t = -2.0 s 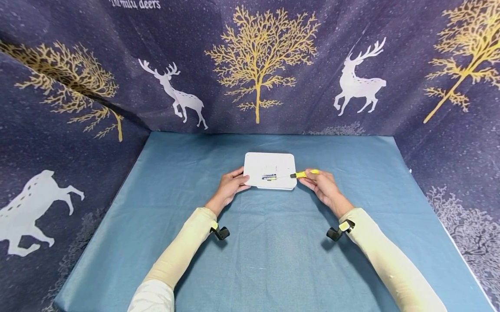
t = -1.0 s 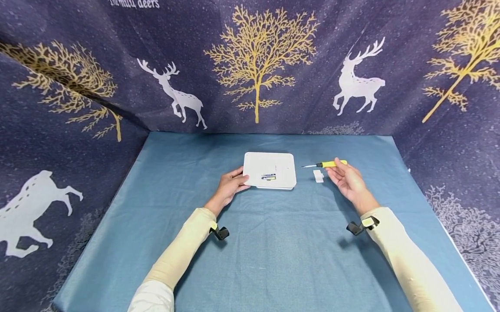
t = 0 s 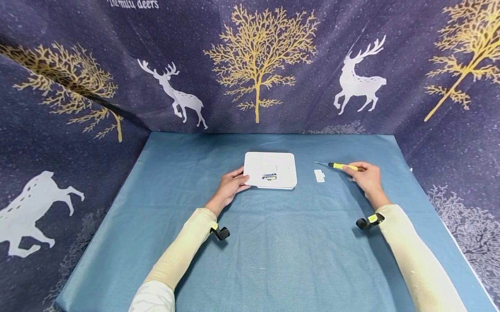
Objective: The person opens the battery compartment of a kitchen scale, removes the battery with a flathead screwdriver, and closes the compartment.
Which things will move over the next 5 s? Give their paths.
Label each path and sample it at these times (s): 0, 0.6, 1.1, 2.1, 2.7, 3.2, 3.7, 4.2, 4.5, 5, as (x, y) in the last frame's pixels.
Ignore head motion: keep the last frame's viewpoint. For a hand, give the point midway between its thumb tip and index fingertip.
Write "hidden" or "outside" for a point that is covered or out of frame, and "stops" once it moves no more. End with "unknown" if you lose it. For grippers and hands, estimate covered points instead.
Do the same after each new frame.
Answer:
small cylindrical battery: (270, 175) (270, 175) (270, 175) (270, 175) (270, 175) (269, 175) (269, 174) (270, 174) (274, 170) (293, 162)
right hand: (345, 167) (345, 171) (338, 163) (291, 164) (277, 174) (274, 176) (274, 176) (274, 175) (278, 171) (299, 164)

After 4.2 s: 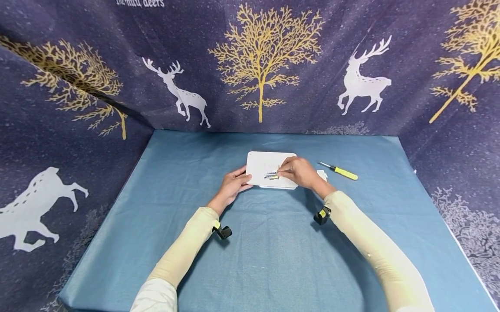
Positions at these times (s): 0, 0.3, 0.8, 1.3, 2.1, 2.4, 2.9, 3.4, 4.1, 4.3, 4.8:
small cylindrical battery: (273, 173) (277, 169) (296, 162) (331, 170) (334, 180) stops
right hand: (277, 174) (281, 170) (302, 164) (336, 172) (341, 183) (341, 182) (342, 178) (321, 165) (280, 172) (277, 175) (274, 179)

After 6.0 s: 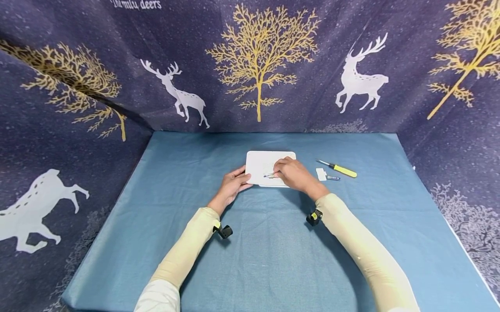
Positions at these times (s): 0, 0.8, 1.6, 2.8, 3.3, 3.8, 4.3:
small cylindrical battery: (270, 175) (273, 171) (325, 174) (333, 184) stops
right hand: (273, 175) (278, 171) (331, 175) (339, 185) (336, 172) (324, 171) (325, 174)

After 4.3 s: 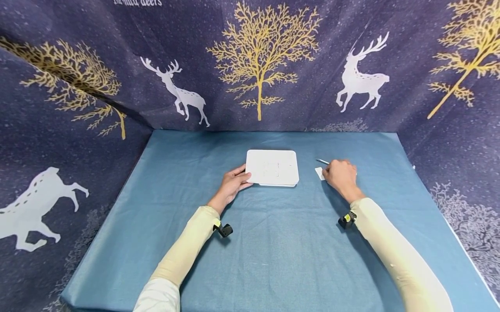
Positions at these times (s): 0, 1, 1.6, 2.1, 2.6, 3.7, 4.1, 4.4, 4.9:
white battery cover: (320, 173) (309, 160) (296, 158) (278, 169) (271, 175) stops
right hand: (325, 173) (312, 155) (300, 161) (283, 166) (271, 175) (270, 177) (270, 181) (271, 181) (298, 163)

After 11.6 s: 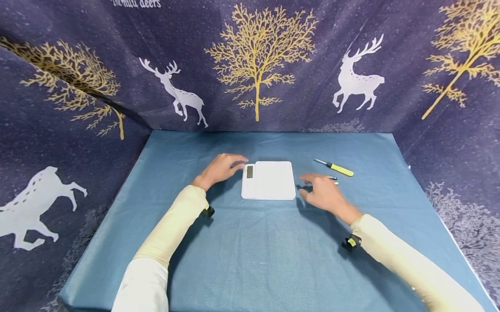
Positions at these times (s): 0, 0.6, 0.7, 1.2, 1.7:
right hand: (299, 184) (291, 199) (291, 199) (292, 201) (294, 191)

